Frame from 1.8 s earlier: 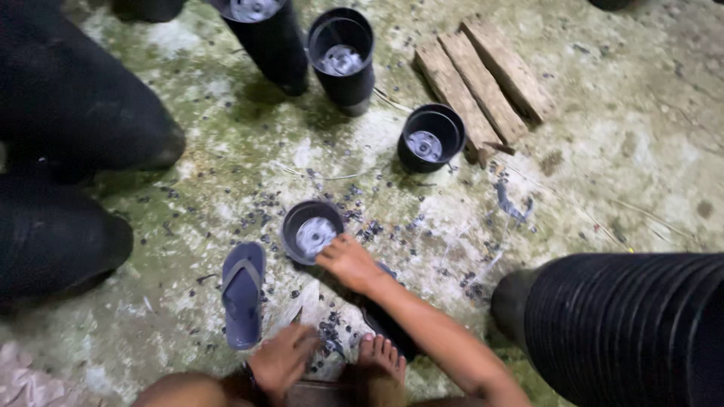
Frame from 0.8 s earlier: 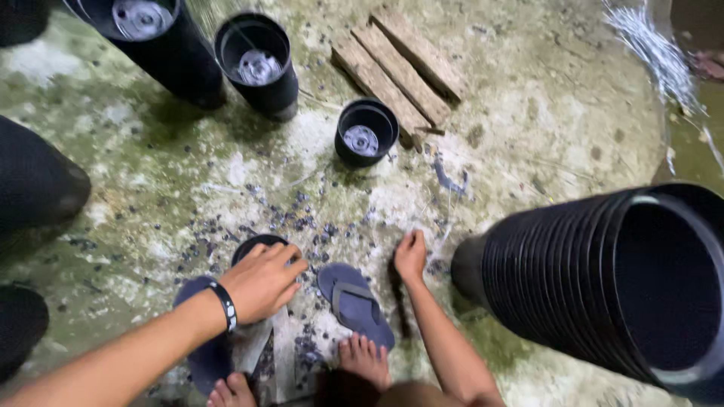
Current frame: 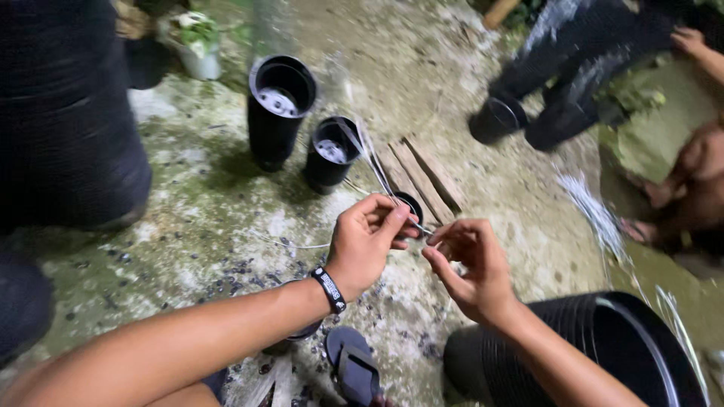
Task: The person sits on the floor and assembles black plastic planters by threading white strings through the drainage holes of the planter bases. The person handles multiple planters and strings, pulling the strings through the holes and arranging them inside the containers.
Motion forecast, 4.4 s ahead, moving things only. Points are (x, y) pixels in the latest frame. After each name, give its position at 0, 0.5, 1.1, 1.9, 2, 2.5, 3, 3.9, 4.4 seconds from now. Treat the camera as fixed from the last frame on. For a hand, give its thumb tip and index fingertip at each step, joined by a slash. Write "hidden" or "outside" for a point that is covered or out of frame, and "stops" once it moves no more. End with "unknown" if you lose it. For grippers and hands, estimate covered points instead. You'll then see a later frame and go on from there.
bunch of thin white wire strings: (377, 172) (369, 171) (377, 178) (361, 183) (367, 191) (410, 214) (451, 184) (476, 188) (476, 197)
left hand: (405, 214)/(407, 219) (406, 213)/(411, 214) (388, 194)/(392, 199) (330, 138)/(337, 138) (332, 139)/(340, 139) (309, 170)/(320, 174) (379, 234)/(379, 255) (374, 279)/(376, 279) (408, 297)/(396, 307)
right hand: (428, 255)/(442, 239) (421, 246)/(424, 242) (417, 270)/(423, 266) (445, 299)/(449, 296) (449, 297)/(454, 298) (484, 245)/(485, 237) (529, 112)/(513, 118) (565, 99)/(574, 118) (543, 101)/(549, 114)

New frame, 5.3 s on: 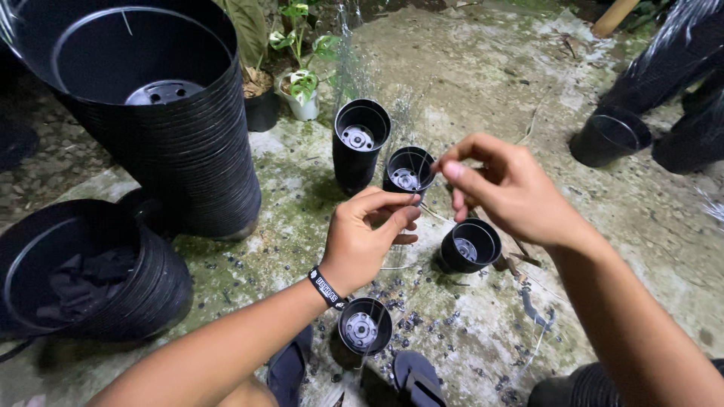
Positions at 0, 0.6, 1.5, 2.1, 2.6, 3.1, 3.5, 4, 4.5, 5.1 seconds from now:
bunch of thin white wire strings: (414, 203) (415, 219) (419, 222) (417, 222) (416, 219) (423, 226) (419, 219) (419, 212) (417, 221) (413, 214)
left hand: (412, 212)/(419, 203) (410, 211)/(413, 201) (413, 217)/(417, 205) (404, 206)/(405, 190) (400, 204)/(402, 193) (404, 212)/(416, 187) (403, 212)/(414, 194) (401, 210)/(411, 198) (402, 215)/(408, 204) (401, 211)/(408, 206)
right hand: (444, 175)/(438, 174) (415, 235)/(415, 232) (431, 237)/(434, 241) (426, 237)/(426, 227) (429, 229)/(427, 219) (429, 230)/(431, 218) (431, 229)/(431, 232) (436, 229)/(434, 225) (426, 235)/(427, 219) (426, 236)/(428, 227)

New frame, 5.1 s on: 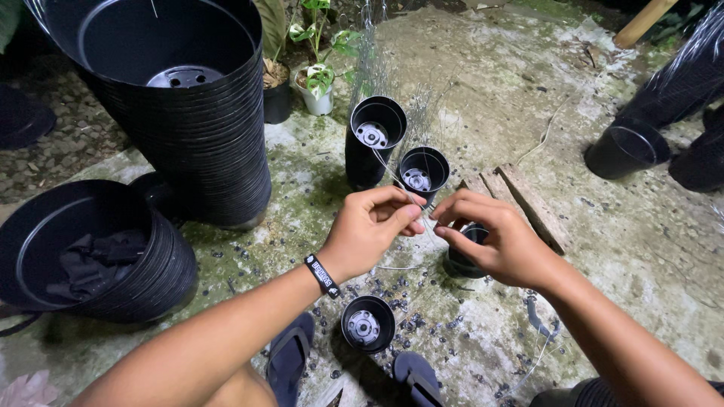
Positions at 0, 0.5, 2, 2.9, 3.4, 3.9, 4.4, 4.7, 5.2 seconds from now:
bunch of thin white wire strings: (427, 213) (428, 211) (429, 208) (426, 207) (430, 209) (438, 219) (432, 237) stops
left hand: (415, 209)/(422, 205) (413, 207)/(425, 192) (413, 201)/(417, 202) (408, 196)/(410, 193) (407, 193)/(411, 194) (427, 219)/(427, 219) (425, 248)/(423, 242) (424, 246)/(422, 236) (421, 245)/(413, 236)
right hand: (439, 235)/(441, 227) (436, 233)/(446, 228) (432, 238)/(464, 236) (432, 236)/(464, 237) (434, 240)/(463, 237) (443, 241)/(438, 187) (452, 259)/(434, 239) (456, 255)/(436, 237) (434, 243)/(454, 247)

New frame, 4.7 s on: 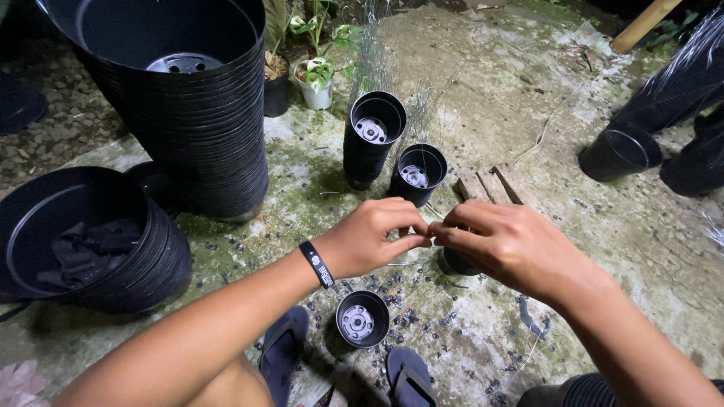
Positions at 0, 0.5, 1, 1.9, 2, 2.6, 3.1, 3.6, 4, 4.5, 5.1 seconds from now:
bunch of thin white wire strings: (432, 234) (430, 236) (429, 233) (396, 208) (392, 205) (388, 191) (399, 195) (428, 189) (449, 200) (488, 181) (471, 172)
left hand: (423, 243)/(422, 233) (421, 241)/(413, 232) (423, 238)/(415, 231) (355, 153)/(356, 154) (344, 147)/(344, 149) (321, 140)/(322, 147) (351, 150)/(353, 152) (420, 197)/(421, 185) (407, 205)/(415, 209) (402, 233)/(404, 240) (384, 212)/(373, 209)
right hand: (456, 252)/(436, 234) (433, 240)/(453, 245) (436, 236)/(452, 245) (440, 250)/(443, 262) (448, 252)/(452, 266) (462, 242)/(479, 248) (455, 252)/(461, 233) (435, 191)/(425, 185) (489, 162)/(483, 163) (560, 119)/(555, 130) (549, 137)/(548, 153)

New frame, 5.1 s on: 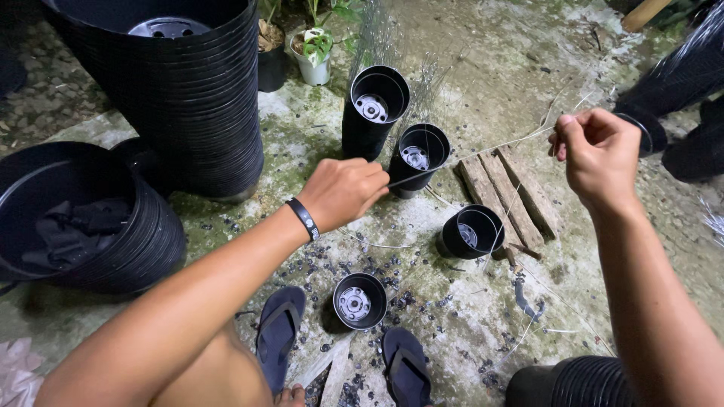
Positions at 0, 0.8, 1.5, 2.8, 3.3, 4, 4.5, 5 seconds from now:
small black plastic planter: (359, 301) (359, 301) (359, 301) (356, 290) (380, 290) (478, 290) (483, 309) (491, 301)
bunch of thin white wire strings: (481, 153) (446, 175) (462, 226) (448, 269) (472, 264) (585, 240) (582, 269) (587, 272)
left hand: (389, 193)/(377, 189) (441, 192)/(445, 194) (416, 144)/(420, 156) (350, 334)/(351, 333) (352, 323)/(361, 319) (410, 297)/(417, 287) (425, 319)/(414, 297) (431, 322)/(420, 292)
right hand: (566, 117)/(563, 134) (453, 162)/(452, 166) (479, 285)/(485, 294) (458, 328)/(456, 328) (446, 323)/(444, 324) (516, 311)/(508, 311) (509, 322)/(506, 327) (510, 332)/(509, 335)

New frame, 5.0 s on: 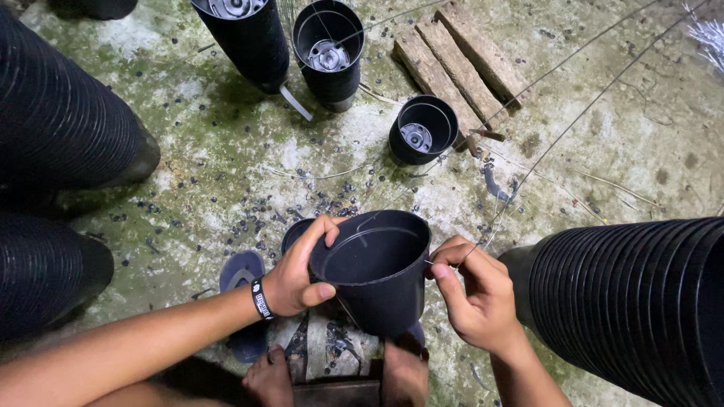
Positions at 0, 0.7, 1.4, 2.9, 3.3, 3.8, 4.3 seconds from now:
small black plastic planter: (373, 269) (370, 250) (365, 250) (364, 245) (364, 244) (374, 242) (375, 234)
bunch of thin white wire strings: (520, 170) (470, 169) (459, 182) (527, 145) (547, 218) (527, 177) (530, 169)
left hand: (335, 291)/(332, 245) (349, 294)/(328, 236) (357, 300)/(332, 243) (367, 299)/(346, 246) (371, 298)/(350, 246) (379, 295)/(363, 243) (384, 285)/(365, 237)
right hand: (438, 267)/(437, 271) (436, 257)/(436, 261) (430, 259)/(432, 271) (434, 242)/(432, 243) (425, 244)/(432, 232) (416, 231)/(434, 223) (425, 218)/(436, 209)

